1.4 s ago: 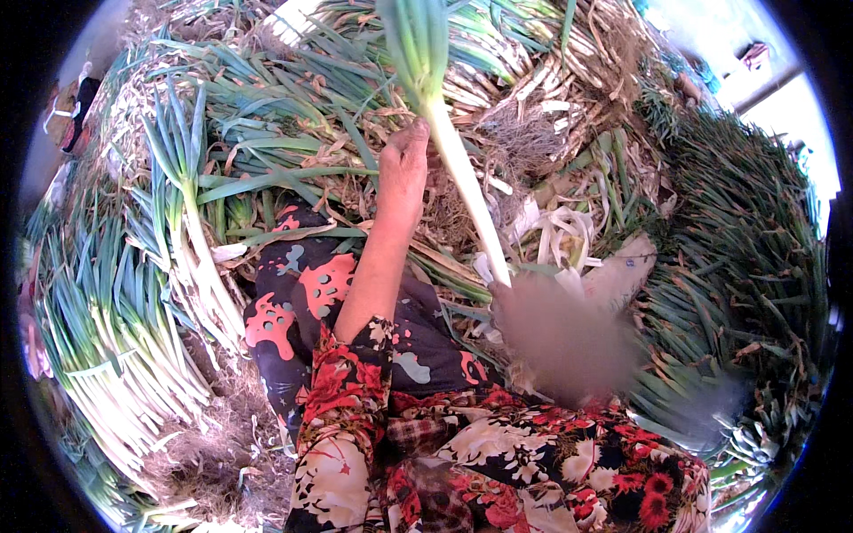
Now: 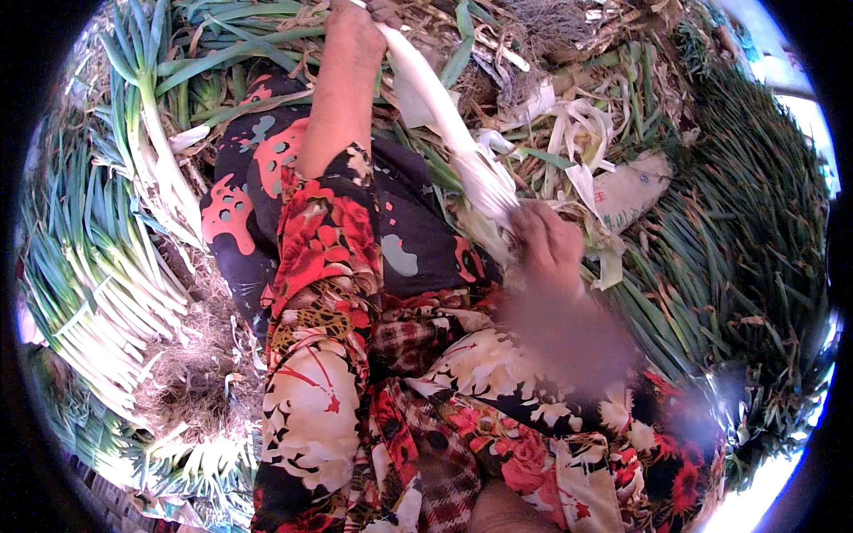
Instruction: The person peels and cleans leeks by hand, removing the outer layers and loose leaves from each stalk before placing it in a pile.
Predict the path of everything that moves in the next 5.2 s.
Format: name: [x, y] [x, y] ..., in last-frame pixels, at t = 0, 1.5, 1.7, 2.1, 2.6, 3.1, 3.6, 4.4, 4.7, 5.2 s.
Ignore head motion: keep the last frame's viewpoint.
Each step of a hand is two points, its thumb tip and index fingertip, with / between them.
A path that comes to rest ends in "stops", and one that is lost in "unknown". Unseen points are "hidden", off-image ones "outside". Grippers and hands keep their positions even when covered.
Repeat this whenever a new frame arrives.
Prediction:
long peeled leek: [400, 51] [394, 47] [390, 42] [393, 36] [390, 23] [420, 16] [377, 10] [376, 37] [398, 28] [399, 36]
left hand: outside/[366, 5] outside outside outside outside outside outside outside outside outside
right hand: [517, 220]/[516, 202] [487, 175]/[487, 171] [489, 178]/[486, 174] [503, 176]/[491, 184] [509, 168]/[501, 161] [577, 150]/[564, 146] [503, 117]/[513, 93] [477, 108]/[479, 106] [484, 89]/[471, 64] [542, 224]/[538, 226]

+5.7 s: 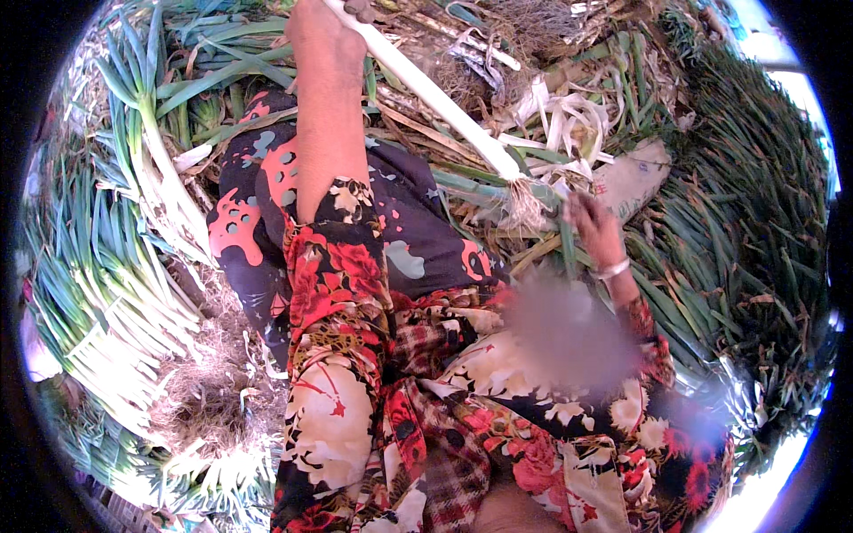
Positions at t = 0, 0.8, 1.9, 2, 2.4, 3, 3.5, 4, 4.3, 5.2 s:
long peeled leek: [373, 40] [379, 42] [371, 39] [367, 18] outside hidden hidden [156, 150] [144, 157] [129, 228]
peeled leek with fanned leaves: [151, 129] [151, 129] [151, 129] [151, 129] [151, 129] [151, 129] [151, 129] [151, 129] [151, 129] [112, 201]
left hand: outside outside outside outside outside [341, 23]/outside [88, 134]/[83, 130] [196, 197]/[182, 200] [197, 208]/[176, 219] [157, 263]/[159, 256]
right hand: [576, 217]/[575, 207] [513, 175]/[507, 165] [518, 172]/[498, 178] [519, 164]/[504, 166] [493, 194]/[492, 181] [413, 121]/[392, 144] [426, 90]/[433, 78] [454, 147]/[454, 141] [451, 83]/[454, 76] [444, 66]/[452, 52]

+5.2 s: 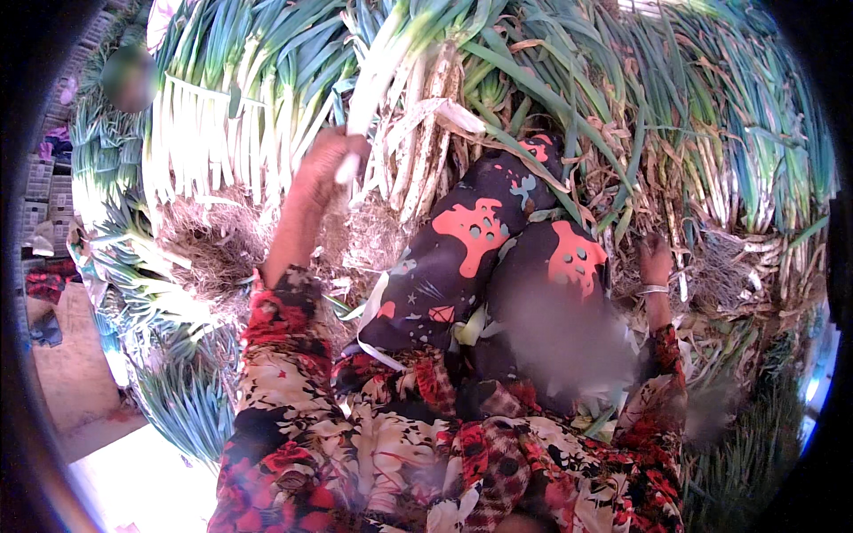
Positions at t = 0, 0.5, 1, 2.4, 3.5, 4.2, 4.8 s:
long peeled leek: [367, 93] [259, 117] [144, 168] [156, 300] [132, 289] hidden hidden
peeled leek with fanned leaves: [389, 60] [273, 81] [147, 139] [155, 286] [150, 275] hidden hidden
left hand: [362, 149]/[360, 142] [366, 347]/[363, 283] [271, 329]/[240, 284] [185, 286]/[179, 286] [144, 282]/[155, 291] [194, 253]/[184, 245] [739, 234]/[728, 231]
right hand: [639, 241]/[649, 235] [393, 153]/[382, 157] [114, 272]/[120, 211] [459, 269]/[457, 263] [464, 276]/[463, 275] [623, 280]/[619, 267] [611, 282]/[615, 279]

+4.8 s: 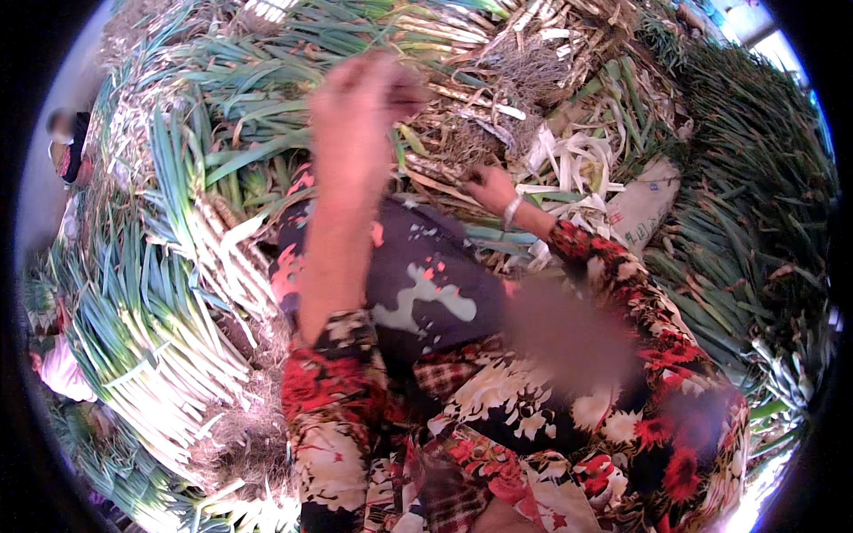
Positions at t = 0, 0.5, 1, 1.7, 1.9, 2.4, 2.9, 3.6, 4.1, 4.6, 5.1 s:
slender leek: hidden [443, 103] [495, 120] [447, 127] [439, 133] [444, 135] [425, 151] [428, 153] [425, 63] [342, 130] [315, 134]
left hand: [390, 57]/[400, 64] [515, 118]/[510, 115] [434, 88]/[438, 93] [405, 70]/[417, 63] [396, 76]/[412, 74] [366, 63]/[394, 62] [356, 80]/[385, 78] [337, 72]/[361, 73] [466, 107]/[464, 125] [296, 81]/[314, 96] [277, 86]/[294, 109]
right hand: [464, 186]/[468, 179] [487, 143]/[490, 135] [557, 228]/[547, 231] [490, 192]/[489, 176] [437, 135]/[447, 116] [564, 245]/[565, 237] [432, 127]/[428, 124] [574, 245]/[574, 229] [507, 202]/[500, 200] [490, 254]/[485, 230] [518, 166]/[518, 149]

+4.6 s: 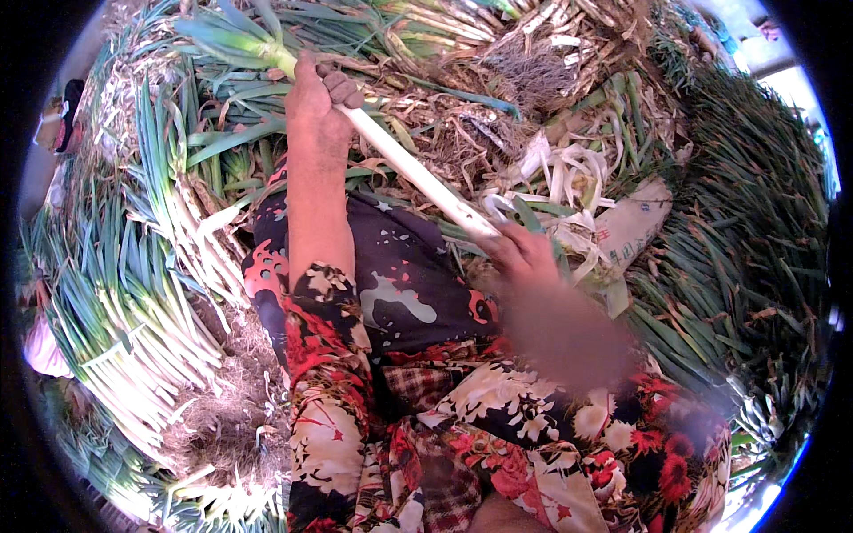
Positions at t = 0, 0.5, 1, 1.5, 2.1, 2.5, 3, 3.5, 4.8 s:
slender leek: [349, 111] [321, 112] [305, 108] [317, 108] [307, 104] [347, 112] [400, 119] [395, 126] [236, 194]
thick leek: hidden hidden [391, 113] [405, 139] [409, 71] [466, 121] [448, 117] [438, 134] [263, 131]
left hand: [306, 53]/[323, 71] [286, 55]/[301, 82] [286, 67]/[299, 95] [301, 60]/[309, 90] [309, 66]/[317, 88] [354, 71]/[355, 75] [418, 75]/[412, 85] [406, 68]/[395, 64] [210, 69]/[203, 52]
right hand: [489, 258]/[487, 233] [523, 169]/[525, 152] [413, 113]/[423, 110] [459, 175]/[452, 165] [468, 136]/[480, 139] [526, 226]/[522, 209] [512, 259]/[516, 232] [448, 118]/[455, 113] [561, 260]/[565, 252]

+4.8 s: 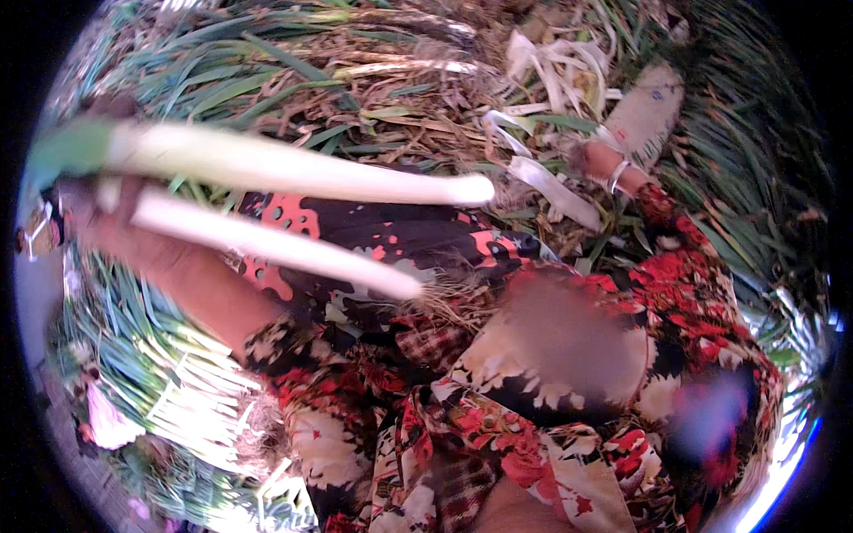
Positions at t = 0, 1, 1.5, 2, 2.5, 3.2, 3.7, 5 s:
slender leek: [200, 224] [312, 109] [338, 110] [295, 122] [308, 111] [307, 127] [318, 109] [341, 87]
thick leek: [200, 153] [368, 92] [405, 104] [344, 88] [343, 67] [336, 96] [340, 87] [363, 81]
left hand: [121, 135]/[113, 122] [301, 43]/[299, 36] [328, 40]/[321, 32] [249, 61]/[255, 53] [279, 44]/[276, 34] [264, 63]/[268, 36] [262, 44]/[262, 40] [283, 39]/[272, 51]
right hand: [573, 164]/[575, 155] [345, 72]/[343, 49] [379, 77]/[373, 44] [557, 161]/[569, 135] [410, 122]/[420, 99] [477, 167]/[483, 162] [490, 177]/[478, 182] [494, 178]/[497, 137]

